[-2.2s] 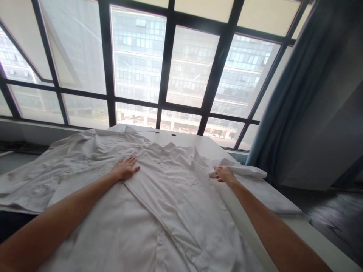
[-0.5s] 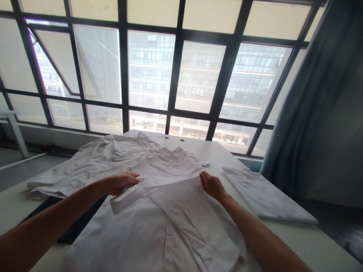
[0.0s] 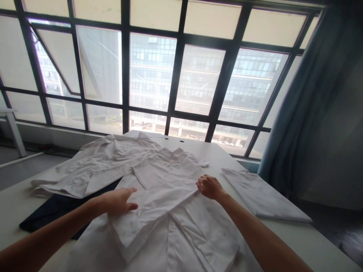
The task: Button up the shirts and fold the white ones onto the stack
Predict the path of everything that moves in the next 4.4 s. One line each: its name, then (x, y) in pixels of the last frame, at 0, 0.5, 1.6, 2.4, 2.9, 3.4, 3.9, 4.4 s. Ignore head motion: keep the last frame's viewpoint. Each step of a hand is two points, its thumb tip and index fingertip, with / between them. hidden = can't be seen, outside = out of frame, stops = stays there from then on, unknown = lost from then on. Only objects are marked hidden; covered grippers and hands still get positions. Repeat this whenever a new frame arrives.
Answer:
white button-up shirt: (169, 210) (169, 211) (166, 199) (172, 222) (173, 234) (187, 235) (180, 246) (174, 238)
left hand: (136, 205)/(136, 190) (154, 235)/(168, 213) (161, 216)/(171, 197) (127, 185)/(124, 179) (100, 238)/(102, 221) unknown
right hand: (197, 183)/(200, 187) (172, 197)/(171, 185) (192, 166)/(196, 162) (221, 201)/(227, 203) (241, 240)/(237, 230) (238, 245)/(222, 225) (207, 252)/(192, 233) (174, 256)/(177, 227)

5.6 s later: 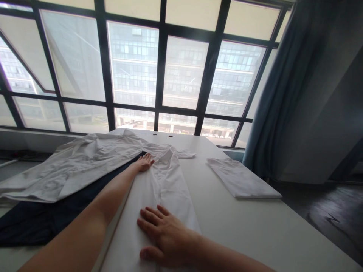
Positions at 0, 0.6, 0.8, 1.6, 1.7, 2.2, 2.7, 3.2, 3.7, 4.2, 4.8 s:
white button-up shirt: (158, 198) (166, 201) (169, 194) (159, 220) (157, 220) (148, 237) (153, 204) (156, 200) (156, 203) (154, 203) (153, 217)
left hand: (154, 160)/(152, 156) (182, 169)/(180, 163) (183, 163)/(180, 158) (129, 204)/(138, 200) (118, 229)/(136, 211) (121, 262)/(136, 256) (133, 179)/(136, 189) (134, 192)/(130, 178) (134, 216)/(135, 196) (151, 224)/(156, 199) (149, 194)/(150, 180)
right hand: (138, 260)/(135, 221) (139, 262)/(138, 223) (138, 260)/(136, 221) (195, 200)/(185, 191) (197, 212)/(184, 195) (189, 235)/(180, 231) (180, 186)/(185, 199) (183, 190)/(184, 182) (190, 209)/(190, 191) (161, 213)/(167, 190) (159, 196)/(162, 182)

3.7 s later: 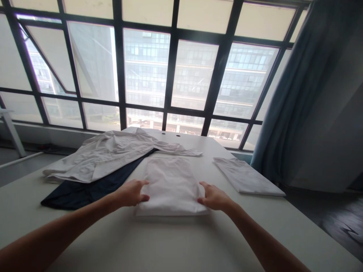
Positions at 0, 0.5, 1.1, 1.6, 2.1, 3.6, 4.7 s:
white button-up shirt: (172, 186) (170, 185) (169, 197) (170, 190) (178, 207) hidden (245, 175)
left hand: (152, 196)/(151, 182) (166, 203)/(168, 186) (163, 182)/(163, 171) (158, 170)/(155, 164) (155, 183)/(147, 183) (146, 177)/(146, 179) (120, 162)/(114, 166)
right hand: (198, 196)/(198, 182) (174, 196)/(178, 180) (171, 184)/(174, 173) (183, 169)/(186, 165) (188, 178)/(193, 181) unknown

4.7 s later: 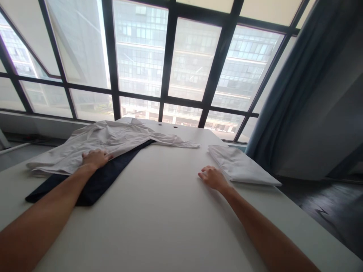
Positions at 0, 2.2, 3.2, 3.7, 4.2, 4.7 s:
white button-up shirt: (102, 144) (144, 185) (168, 191) (170, 199) (170, 192) (172, 195)
left hand: (114, 154)/(108, 158) (133, 164)/(127, 169) (122, 198)/(136, 171) (94, 231)/(127, 189) (167, 165)/(164, 168) (169, 169)/(168, 167)
right hand: (200, 172)/(202, 172) (191, 155)/(192, 154) (210, 194)/(201, 179) (238, 214)/(222, 188) (170, 167)/(174, 172) (172, 169)/(172, 168)

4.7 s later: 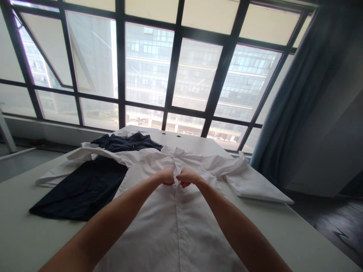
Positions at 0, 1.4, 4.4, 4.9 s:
white button-up shirt: (176, 210) (176, 209) (176, 198) (176, 198)
left hand: (174, 181)/(173, 180) (176, 178)/(173, 182) (177, 163)/(174, 167) (176, 164)/(175, 168)
right hand: (177, 181)/(177, 181) (176, 179)/(177, 183) (174, 166)/(175, 169) (177, 166)/(177, 169)

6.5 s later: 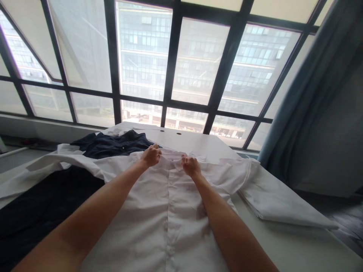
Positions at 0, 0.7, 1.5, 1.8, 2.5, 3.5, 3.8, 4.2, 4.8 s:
left hand: (159, 155)/(161, 155) (157, 157)/(157, 158) (162, 159)/(159, 157) (161, 156)/(156, 152) (161, 153)/(159, 146) (160, 164)/(162, 163) (157, 156)/(158, 157) (179, 170)/(179, 163) (170, 162)/(170, 157)

